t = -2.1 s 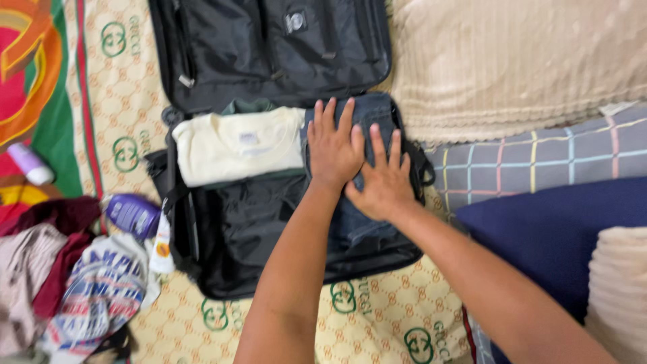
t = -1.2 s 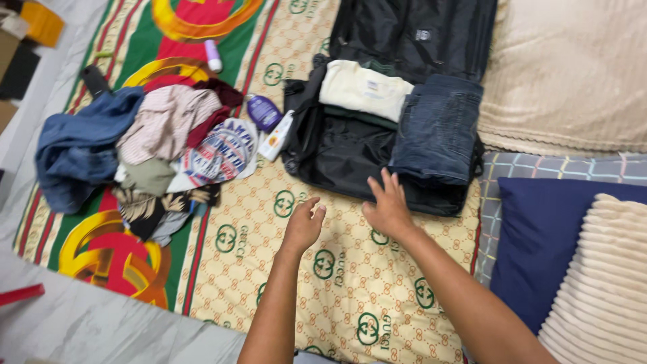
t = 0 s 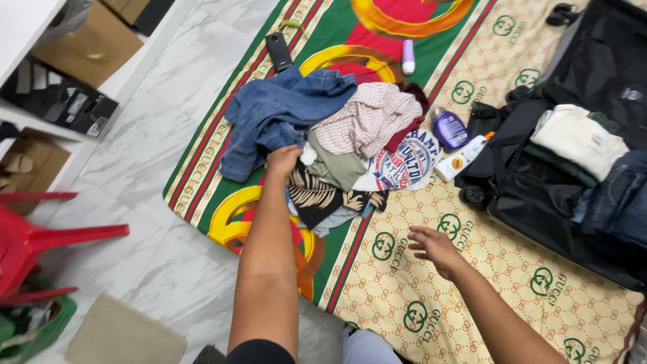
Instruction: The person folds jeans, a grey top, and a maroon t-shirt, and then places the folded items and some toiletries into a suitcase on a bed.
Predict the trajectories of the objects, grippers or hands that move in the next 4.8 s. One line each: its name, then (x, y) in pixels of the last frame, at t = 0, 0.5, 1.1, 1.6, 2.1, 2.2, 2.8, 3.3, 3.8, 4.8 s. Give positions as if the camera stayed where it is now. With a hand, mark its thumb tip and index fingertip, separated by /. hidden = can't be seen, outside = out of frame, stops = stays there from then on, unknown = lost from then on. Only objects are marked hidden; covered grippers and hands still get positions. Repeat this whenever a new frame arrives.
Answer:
blue denim shorts: (275, 113) (305, 124) (533, 315) outside outside outside outside outside outside outside
left hand: (301, 148)/(298, 144) (322, 157)/(328, 157) outside/(536, 310) (574, 335)/(569, 306) (425, 268)/(432, 263) (457, 275)/(456, 259) (516, 320)/(513, 311) (641, 311)/outside (423, 323)/(433, 320) outside/(428, 360)
right hand: (414, 233)/(410, 228) (423, 228)/(401, 228) (623, 342)/(592, 315) outside outside outside outside outside outside outside

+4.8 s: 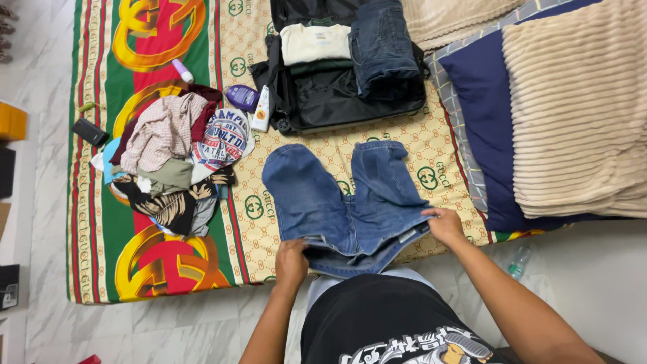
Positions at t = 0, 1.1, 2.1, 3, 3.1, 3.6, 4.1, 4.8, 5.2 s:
blue denim shorts: (349, 212) (322, 200) (325, 204) (353, 181) (355, 182) (357, 178) (357, 184) (358, 191) (358, 191)
left hand: (298, 251)/(307, 241) (308, 268)/(309, 259) (257, 246)/(255, 243) (306, 226)/(290, 228) (305, 231)/(293, 234) (283, 226)/(289, 226) (293, 227)/(296, 232) (288, 238)/(285, 245) (313, 274)/(308, 251)
right hand: (433, 221)/(419, 213) (347, 153)/(340, 149) (339, 152)/(343, 148) (405, 187)/(414, 182) (409, 185)/(408, 186) (447, 209)/(446, 210) (436, 198)/(443, 192) (445, 229)/(453, 231) (425, 250)/(422, 235)

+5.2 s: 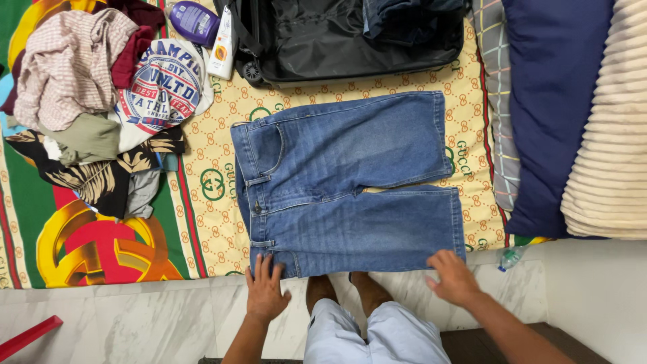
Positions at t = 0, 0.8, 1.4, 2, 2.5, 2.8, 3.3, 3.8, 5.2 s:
blue denim shorts: (349, 187) (348, 184) (339, 146) (337, 151) (344, 155) (344, 155) (326, 162) (339, 162) (319, 165)
left hand: (287, 292)/(282, 261) (274, 233)/(267, 223) (245, 128)/(240, 125) (251, 121)/(242, 111) (318, 161)/(308, 138) (316, 162)/(306, 143) (361, 224)/(355, 187) (337, 208)/(341, 176) (385, 194)/(380, 194)
right hand: (424, 277)/(424, 258) (412, 262)/(407, 240) (393, 131)/(392, 111) (369, 155)/(374, 135) (335, 172)/(333, 151) (383, 143)/(391, 119) (432, 181)/(450, 175) (439, 175)/(452, 171) (382, 169)/(380, 145)

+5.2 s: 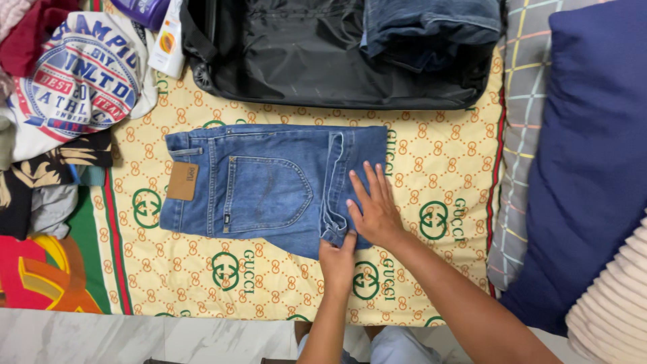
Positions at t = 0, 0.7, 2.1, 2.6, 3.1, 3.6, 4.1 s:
blue denim shorts: (278, 187) (274, 179) (246, 177) (257, 185) (316, 219) (292, 193) (294, 202)
left hand: (350, 230)/(346, 226) (360, 168)/(367, 143) (312, 166)/(305, 138) (314, 171)/(304, 143) (376, 258)/(345, 196) (275, 185)/(256, 163) (290, 184)/(273, 172)
right hand: (352, 201)/(355, 173) (343, 223)/(342, 199) (277, 227)/(274, 198) (320, 195)/(332, 180) (355, 253)/(379, 233) (267, 264)/(271, 231) (278, 262)/(276, 231)

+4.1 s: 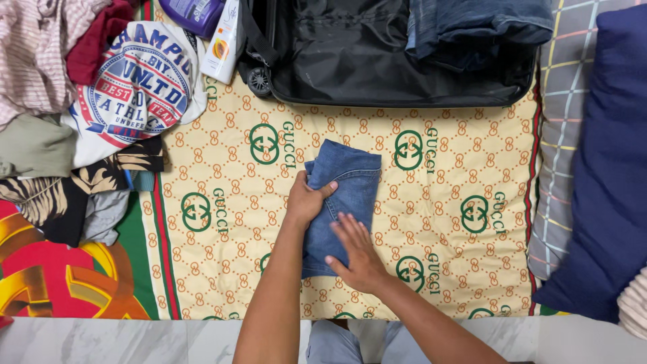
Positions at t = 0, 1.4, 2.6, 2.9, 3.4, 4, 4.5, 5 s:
blue denim shorts: (342, 202) (376, 204) (401, 206) (482, 82) (471, 55) (423, 80) (457, 62) (454, 66)
left hand: (336, 184)/(316, 174) (325, 223)/(336, 208) (378, 244)/(370, 172) (395, 88)/(423, 47) (393, 65)/(409, 42) (404, 38)/(391, 25) outside outside
right hand: (329, 261)/(326, 231) (420, 249)/(422, 225) (441, 207)/(439, 175) (512, 95)/(521, 67) (476, 92)/(589, 14) (483, 52)/(495, 48) (529, 37)/(546, 38) outside

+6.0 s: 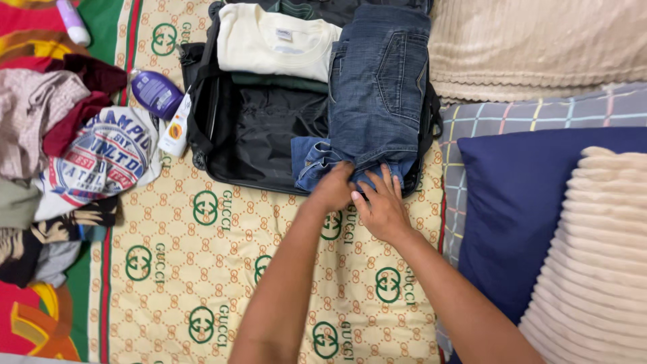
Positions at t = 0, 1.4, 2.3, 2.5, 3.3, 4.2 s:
pink checked shorts: (35, 116) outside (197, 356) (247, 343) (282, 317) (255, 294)
left hand: (353, 182)/(354, 162) (78, 177)/(52, 165) (133, 341)/(152, 337) outside/(185, 356) (115, 343)/(132, 304) outside/(165, 361)
right hand: (357, 198)/(361, 183) (205, 274)/(215, 266) (274, 316)/(278, 302) (298, 349)/(315, 321) (440, 338)/(443, 321) outside

